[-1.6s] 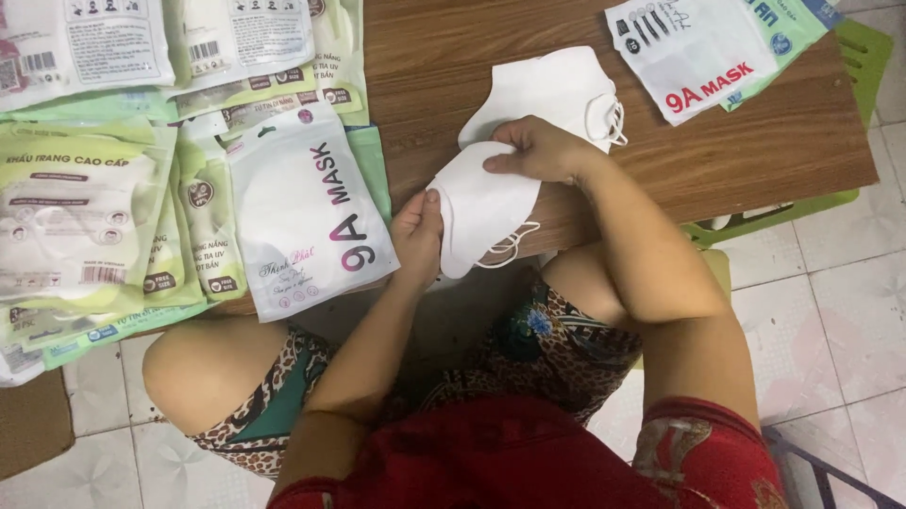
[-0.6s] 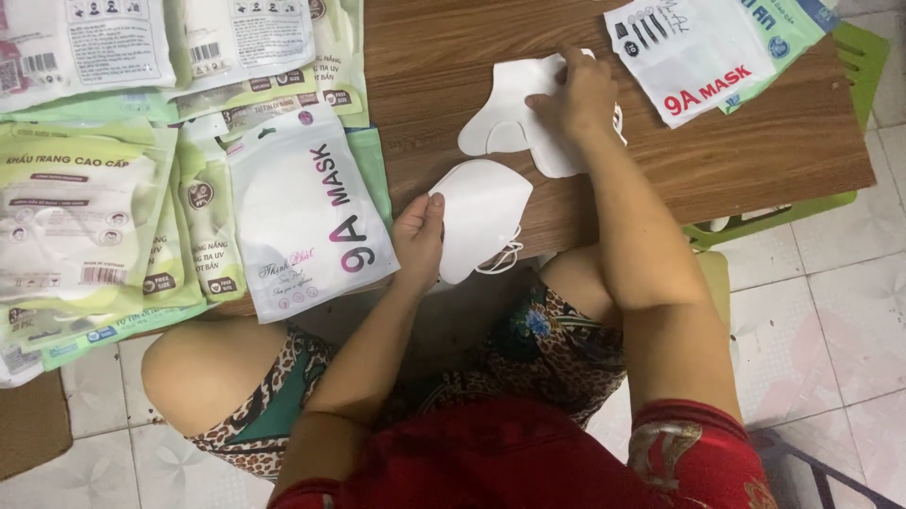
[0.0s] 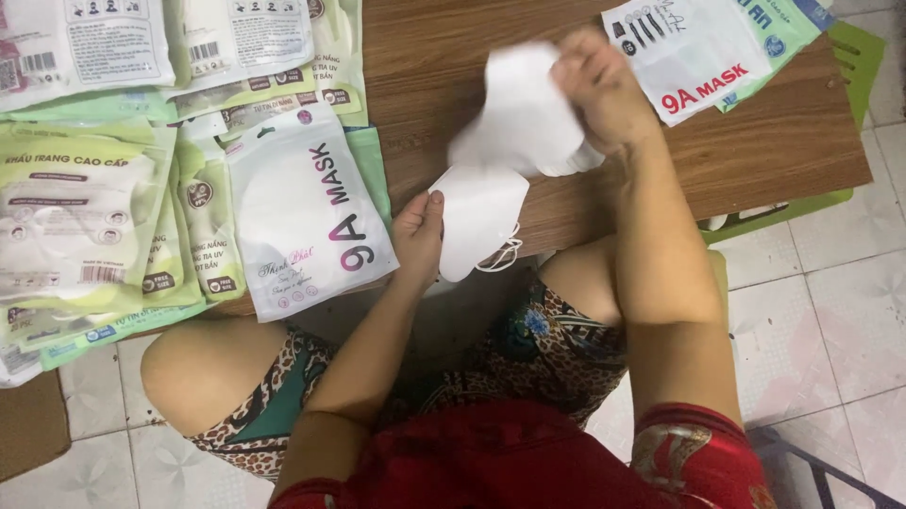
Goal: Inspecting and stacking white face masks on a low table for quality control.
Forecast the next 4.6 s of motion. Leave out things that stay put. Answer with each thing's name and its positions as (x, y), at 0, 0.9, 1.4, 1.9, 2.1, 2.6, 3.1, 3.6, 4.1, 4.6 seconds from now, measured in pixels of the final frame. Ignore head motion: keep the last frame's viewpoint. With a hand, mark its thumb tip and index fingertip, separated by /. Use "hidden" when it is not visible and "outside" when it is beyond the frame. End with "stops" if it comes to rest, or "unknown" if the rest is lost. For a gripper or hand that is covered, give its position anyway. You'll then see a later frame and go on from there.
small pile of white face masks: (566, 134) (566, 134) (555, 105) (527, 119) (535, 124) stops
white face mask: (521, 113) (479, 214) hidden hidden hidden hidden hidden hidden hidden hidden
white face mask: hidden hidden hidden hidden (532, 118) (537, 120) (538, 120) (539, 95) (488, 197) (478, 208)
right hand: (552, 76)/(555, 61) (478, 168)/(479, 169) (549, 115)/(546, 91) (525, 113)/(546, 39) (531, 114)/(552, 57) (533, 116)/(555, 61) (536, 116)/(556, 63) (565, 63)/(567, 52) (488, 159)/(492, 154) (477, 171)/(483, 168)

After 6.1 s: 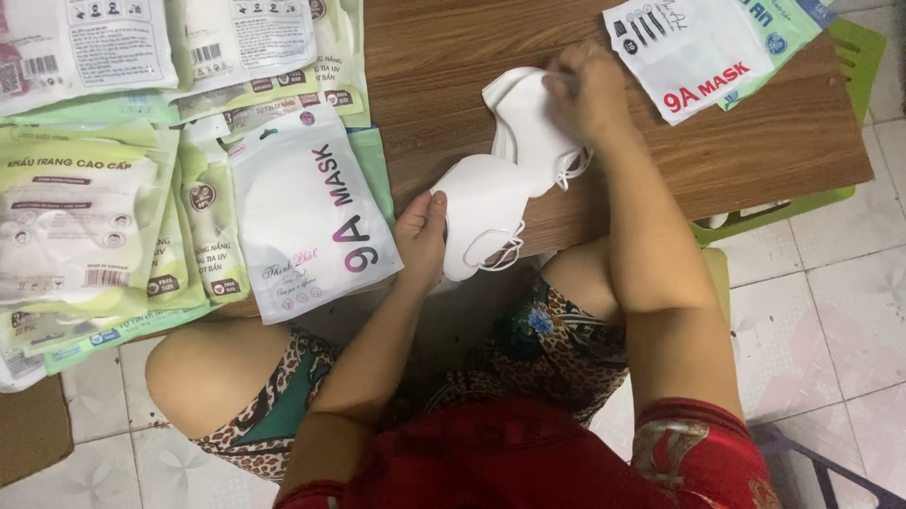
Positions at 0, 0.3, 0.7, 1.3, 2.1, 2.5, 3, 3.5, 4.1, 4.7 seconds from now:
small pile of white face masks: (534, 124) (534, 124) (534, 124) (534, 124) (534, 124) (526, 110) (533, 100) (550, 93) stops
white face mask: (539, 122) (542, 102) (549, 133) (491, 206) hidden hidden hidden hidden hidden hidden
white face mask: hidden hidden hidden hidden hidden hidden (531, 95) (538, 89) (532, 179) (496, 206)
right hand: (560, 83)/(555, 80) (579, 45)/(583, 40) (568, 77)/(571, 70) (497, 157)/(500, 155) (530, 108)/(555, 60) (522, 110)/(553, 47) (526, 90)/(552, 34) (557, 46)/(567, 33) (527, 138)/(522, 122) (489, 165)/(494, 157)

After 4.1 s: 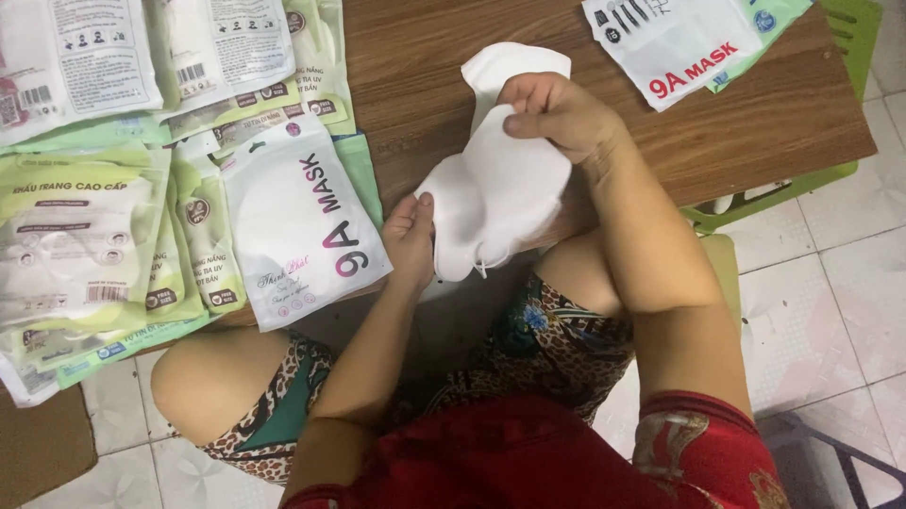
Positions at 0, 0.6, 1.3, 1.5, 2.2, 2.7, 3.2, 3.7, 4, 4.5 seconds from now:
small pile of white face masks: (512, 78) (512, 78) (512, 78) (512, 78) (512, 78) (498, 97) (492, 111) stops
white face mask: (514, 177) (484, 205) (475, 214) (473, 210) hidden hidden hidden hidden hidden hidden
white face mask: hidden hidden hidden hidden hidden hidden (502, 111) (507, 120) (509, 123) (485, 175)
left hand: (424, 201)/(435, 194) (424, 197)/(434, 197) (431, 199)/(436, 194) (433, 200)/(435, 194) (428, 202)/(420, 185) (449, 214)/(439, 181) (446, 214)/(437, 181) (443, 215)/(434, 183) (441, 214)/(431, 181) (420, 200)/(430, 186)
right hand: (506, 136)/(500, 121) (473, 165)/(478, 156) (461, 175)/(466, 169) (462, 170)/(466, 163) (454, 184)/(454, 168) (524, 94)/(517, 78) (513, 124)/(522, 61) (514, 134)/(529, 85) (519, 122)/(525, 100) (501, 162)/(481, 118)

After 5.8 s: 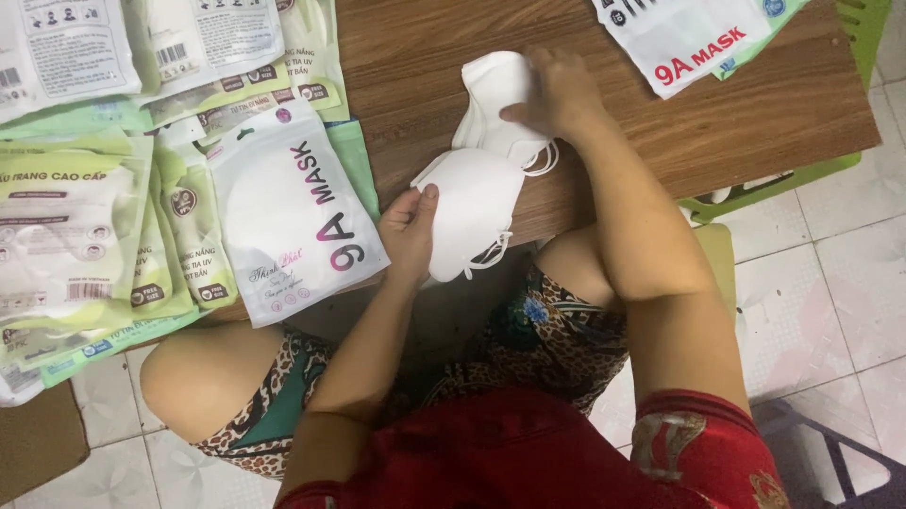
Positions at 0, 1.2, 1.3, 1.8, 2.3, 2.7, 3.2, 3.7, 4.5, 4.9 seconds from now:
white face mask: (504, 105) (514, 112) (502, 158) (479, 203) hidden hidden hidden hidden hidden hidden
white face mask: hidden hidden hidden hidden (505, 103) (503, 105) (503, 105) (507, 85) (471, 209) hidden
right hand: (510, 121)/(530, 56) (533, 67)/(536, 55) (512, 106)/(509, 96) (478, 159)/(479, 154) (513, 101)/(519, 88) (515, 122)/(533, 59) (524, 83)/(528, 66) (540, 54)/(540, 38) (474, 174)/(477, 170) (505, 103)/(522, 59)

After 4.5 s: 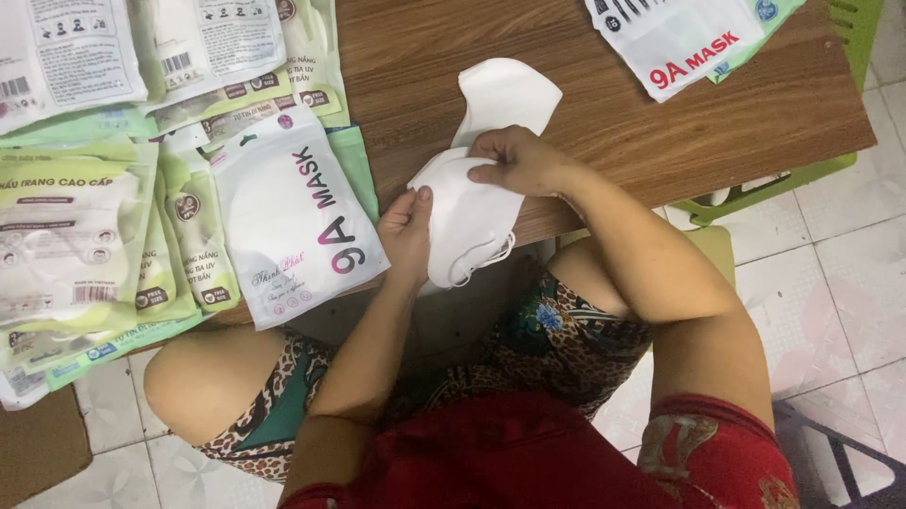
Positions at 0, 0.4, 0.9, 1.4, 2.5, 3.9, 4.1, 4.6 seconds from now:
small pile of white face masks: (504, 102) (504, 102) (504, 102) (504, 102) (504, 102) (528, 28) (538, 49) (538, 49)
white face mask: hidden (500, 106) (497, 106) (496, 102) (473, 206) hidden hidden hidden
right hand: (473, 175)/(475, 172) (502, 105)/(519, 62) (504, 119)/(526, 52) (522, 73)/(526, 63) (481, 162)/(484, 160) (532, 92)/(511, 62) (533, 181)/(494, 119) (491, 216)/(467, 172)

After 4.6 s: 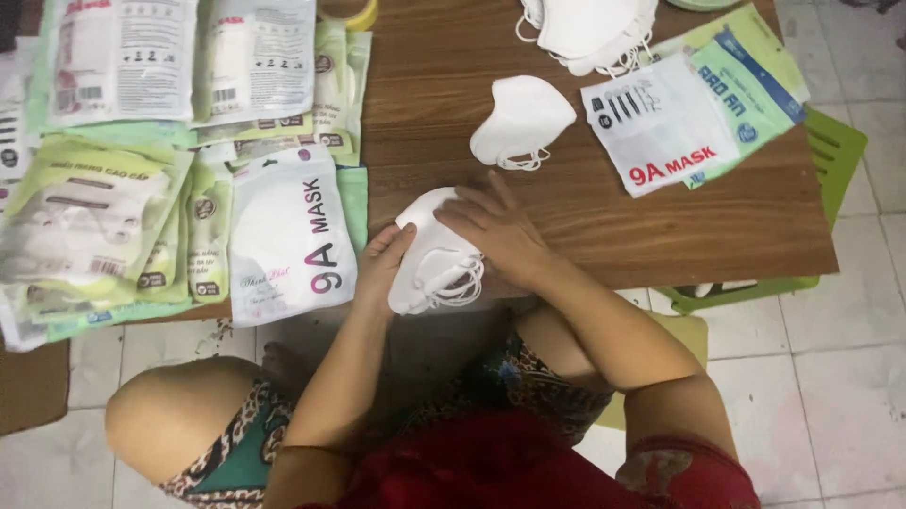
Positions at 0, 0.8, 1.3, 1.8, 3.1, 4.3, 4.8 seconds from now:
stack of white face masks: (436, 252) (452, 208) (458, 199) (428, 208) (402, 225) (359, 208) (365, 222)
left hand: (409, 229)/(408, 231) (421, 211)/(423, 205) (431, 231)/(420, 199) (422, 217)/(410, 189) (378, 204)/(398, 204) (328, 182)/(360, 191) (331, 181)/(361, 193)
right hand: (457, 258)/(440, 217) (464, 234)/(465, 210) (468, 224)/(471, 201) (447, 222)/(450, 212) (425, 222)/(412, 196) (380, 229)/(392, 205) (415, 228)/(412, 207)

